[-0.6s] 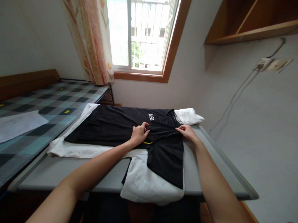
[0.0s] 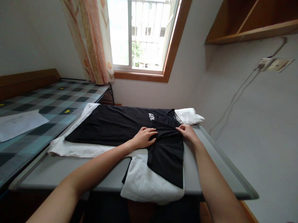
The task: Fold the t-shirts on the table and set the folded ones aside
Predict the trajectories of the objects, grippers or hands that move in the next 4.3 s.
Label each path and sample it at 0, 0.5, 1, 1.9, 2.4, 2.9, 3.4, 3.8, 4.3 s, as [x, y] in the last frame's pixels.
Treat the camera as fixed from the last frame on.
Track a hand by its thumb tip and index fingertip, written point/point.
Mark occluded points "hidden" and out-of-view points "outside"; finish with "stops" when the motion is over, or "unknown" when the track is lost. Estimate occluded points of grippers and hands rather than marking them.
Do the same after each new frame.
left hand: [156, 139]/[159, 134] [150, 133]/[152, 128] [149, 133]/[154, 129] [155, 139]/[157, 131] [156, 142]/[157, 131] [152, 136]/[154, 128] stops
right hand: [174, 127]/[177, 131] [175, 124]/[177, 129] [174, 127]/[176, 130] [156, 132]/[154, 125] [165, 130]/[166, 123] [155, 132]/[154, 124] [165, 129]/[167, 123] stops

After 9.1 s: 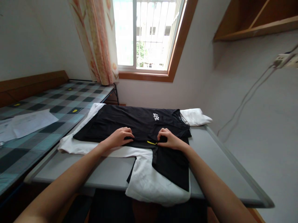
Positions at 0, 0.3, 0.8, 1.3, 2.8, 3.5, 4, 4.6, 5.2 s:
black t-shirt with white and yellow print: [138, 125] [138, 125] [139, 125] [138, 125] [134, 131] [134, 132] [135, 129] [136, 125] [136, 125]
left hand: [133, 140]/[134, 140] [133, 135]/[133, 137] [128, 139]/[131, 140] [100, 136]/[104, 136] [50, 153]/[57, 150] [64, 149]/[65, 149] [71, 134]/[73, 133] [92, 118]/[92, 119] [93, 119]/[91, 119]
right hand: [158, 144]/[158, 142] [157, 140]/[158, 140] [160, 142]/[158, 139] [163, 139]/[159, 138] [186, 157]/[179, 157] [180, 166]/[169, 159] [156, 150]/[154, 150] [154, 127]/[154, 128] [154, 127]/[155, 127]

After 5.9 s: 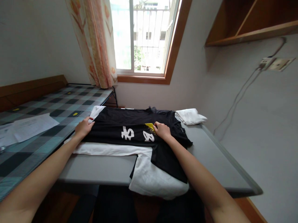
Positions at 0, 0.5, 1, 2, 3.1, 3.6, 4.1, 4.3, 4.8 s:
left hand: [94, 122]/[93, 121] [96, 121]/[95, 120] [97, 122]/[96, 118] [148, 124]/[146, 125] [111, 120]/[109, 122] [113, 121]/[109, 123] [140, 122]/[138, 125] [148, 124]/[145, 125] [149, 122]/[147, 123]
right hand: [153, 126]/[155, 127] [152, 126]/[154, 127] [171, 136]/[173, 136] [183, 133]/[183, 135] [183, 131]/[184, 134] [182, 133]/[183, 134] [179, 132]/[181, 134] [181, 133]/[182, 134] [181, 129]/[181, 131]

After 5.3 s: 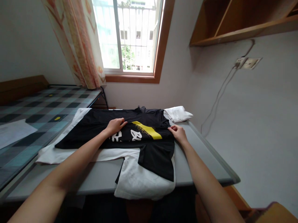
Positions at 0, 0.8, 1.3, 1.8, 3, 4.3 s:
left hand: [129, 123]/[126, 124] [93, 122]/[90, 124] [94, 122]/[92, 124] [88, 123]/[89, 123] [107, 128]/[108, 124] [120, 138]/[118, 140]
right hand: [167, 128]/[169, 130] [167, 126]/[170, 130] [174, 121]/[172, 125] [143, 125]/[144, 126] [136, 123]/[137, 122] [165, 126]/[168, 129]

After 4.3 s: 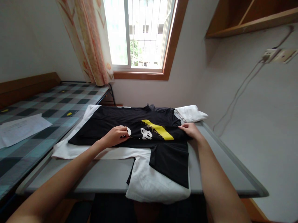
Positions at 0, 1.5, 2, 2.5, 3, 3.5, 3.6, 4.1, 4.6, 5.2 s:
left hand: [130, 136]/[128, 139] [124, 128]/[127, 123] [124, 130]/[124, 122] [108, 121]/[105, 116] [104, 121]/[104, 119] [102, 121]/[101, 119] stops
right hand: [177, 126]/[179, 130] [160, 126]/[158, 122] [154, 135]/[154, 126] [168, 130]/[168, 124] [155, 115]/[156, 115] [161, 108]/[166, 108] [162, 107]/[167, 108] [163, 107]/[163, 105] [162, 103]/[160, 103] [153, 120]/[154, 113]

